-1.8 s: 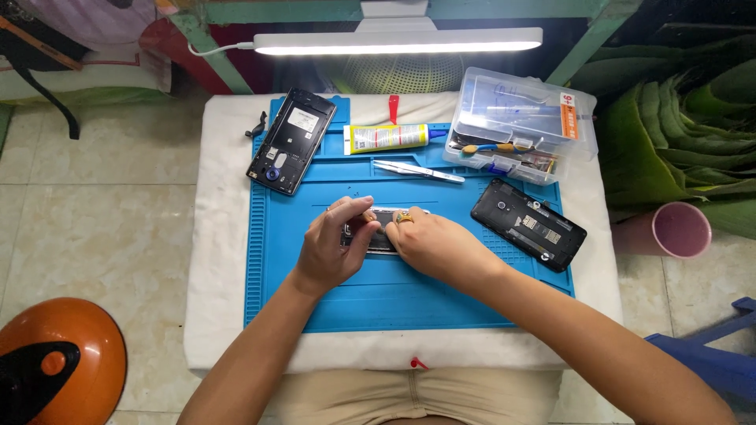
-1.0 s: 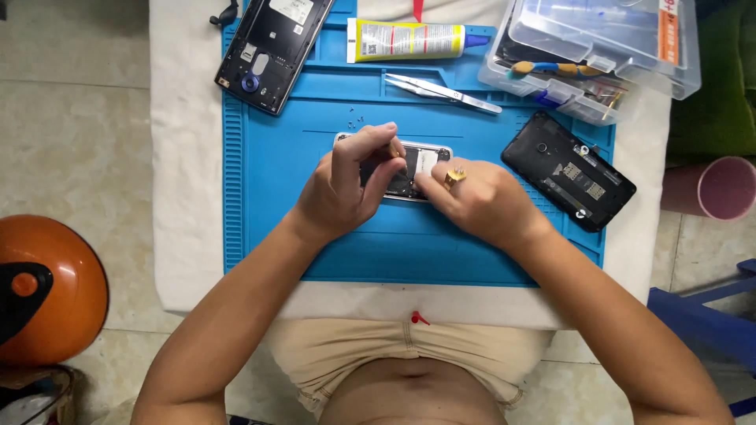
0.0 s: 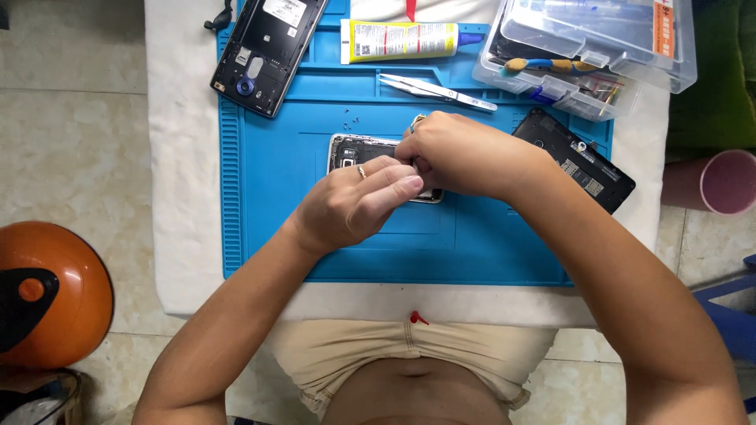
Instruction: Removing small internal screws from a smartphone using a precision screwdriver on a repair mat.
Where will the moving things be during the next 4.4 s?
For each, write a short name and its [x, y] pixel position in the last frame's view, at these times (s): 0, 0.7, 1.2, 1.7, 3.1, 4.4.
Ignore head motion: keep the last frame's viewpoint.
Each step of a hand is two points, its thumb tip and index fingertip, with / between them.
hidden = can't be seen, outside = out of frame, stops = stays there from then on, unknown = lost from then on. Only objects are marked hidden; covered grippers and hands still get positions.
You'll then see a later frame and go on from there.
left hand: [411, 187]/[423, 181] [409, 191]/[424, 194] [409, 192]/[425, 195] [420, 195]/[440, 207] [432, 218]/[439, 229] [419, 202]/[425, 209]

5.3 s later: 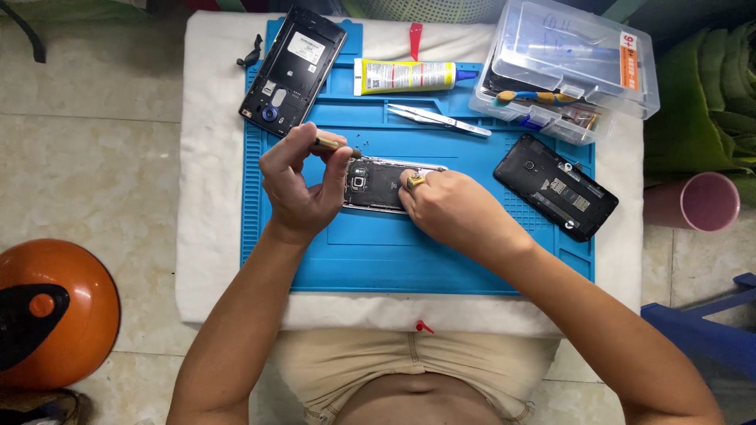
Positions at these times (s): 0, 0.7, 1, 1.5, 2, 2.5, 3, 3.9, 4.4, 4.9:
left hand: [345, 151]/[310, 128] [336, 142]/[293, 116] [357, 153]/[326, 125] [419, 200]/[425, 182] [420, 202]/[427, 184] [423, 203]/[430, 189] [429, 206]/[443, 201] [430, 206]/[444, 197] stops
right hand: [414, 194]/[418, 199] [372, 124]/[381, 126] [400, 138]/[414, 137] [428, 216]/[424, 167] [428, 215]/[424, 169] [427, 217]/[424, 169] [428, 215]/[424, 169] [427, 213]/[425, 169] [425, 213]/[424, 168] [425, 210]/[425, 180]

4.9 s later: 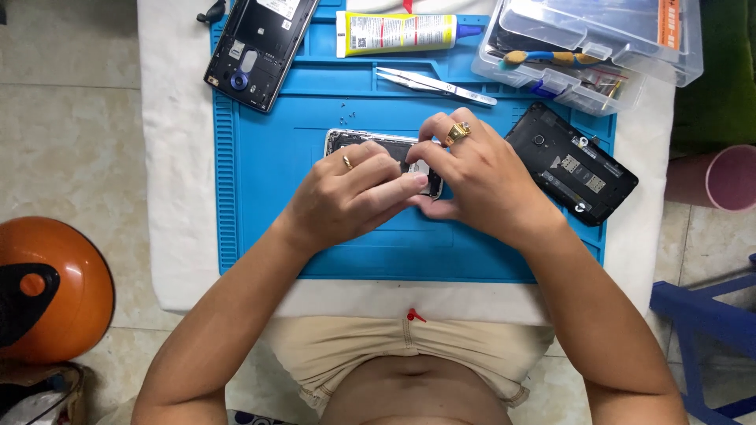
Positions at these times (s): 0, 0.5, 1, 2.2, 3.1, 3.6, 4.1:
left hand: [416, 197]/[431, 180] [412, 189]/[427, 173] [410, 188]/[418, 172] [373, 170]/[350, 151] [371, 165]/[348, 139] [374, 165]/[354, 139] [377, 164]/[360, 132]
right hand: [416, 193]/[417, 160] [416, 189]/[416, 167] [410, 190]/[422, 184] [403, 196]/[411, 197] [396, 195]/[414, 195] [405, 185]/[413, 196] [407, 180]/[411, 184]

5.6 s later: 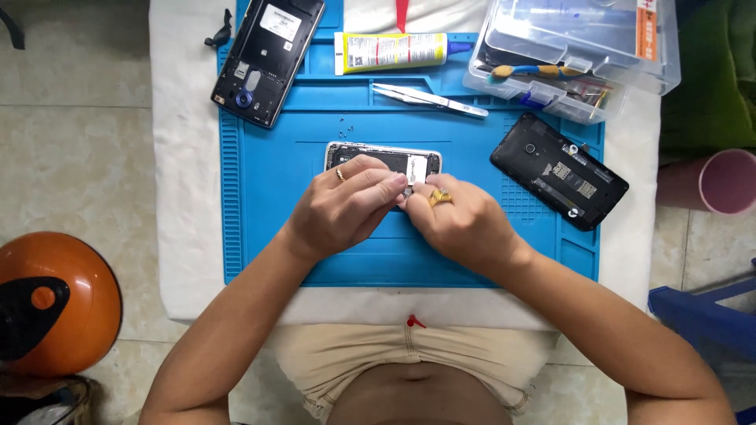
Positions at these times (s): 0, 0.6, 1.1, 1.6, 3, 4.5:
gold precision screwdriver: hidden hidden hidden hidden [398, 178] [253, 109]
left hand: [400, 194]/[410, 181] [402, 190]/[416, 179] [406, 193]/[420, 186] [405, 192]/[416, 185] [407, 188]/[403, 149] [273, 109]/[193, 80]
right hand: [408, 197]/[420, 203] [396, 213]/[411, 217] [394, 215]/[410, 219] [396, 213]/[411, 220] [416, 203]/[415, 203] [358, 119]/[371, 121]

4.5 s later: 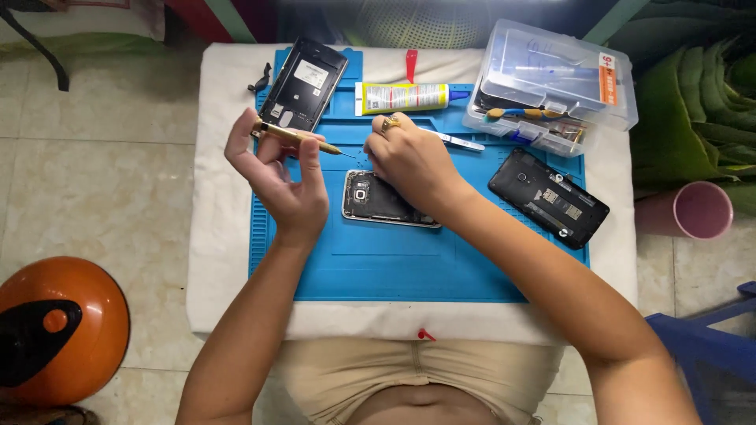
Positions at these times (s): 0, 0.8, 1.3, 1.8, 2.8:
gold precision screwdriver: [295, 136] [311, 137] [321, 144] [349, 146] [380, 160]
opened silver-framed smartphone: [392, 198] [392, 198] [392, 198] [392, 198] [409, 195]
left hand: [311, 136]/[252, 112] [327, 143]/[271, 111] [338, 147]/[289, 112] [361, 156]/[328, 119] [389, 199]/[411, 182]
right hand: [374, 150]/[384, 151] [432, 183]/[334, 199] [371, 268]/[281, 299] [384, 414]/[330, 415] [404, 227]/[422, 239]

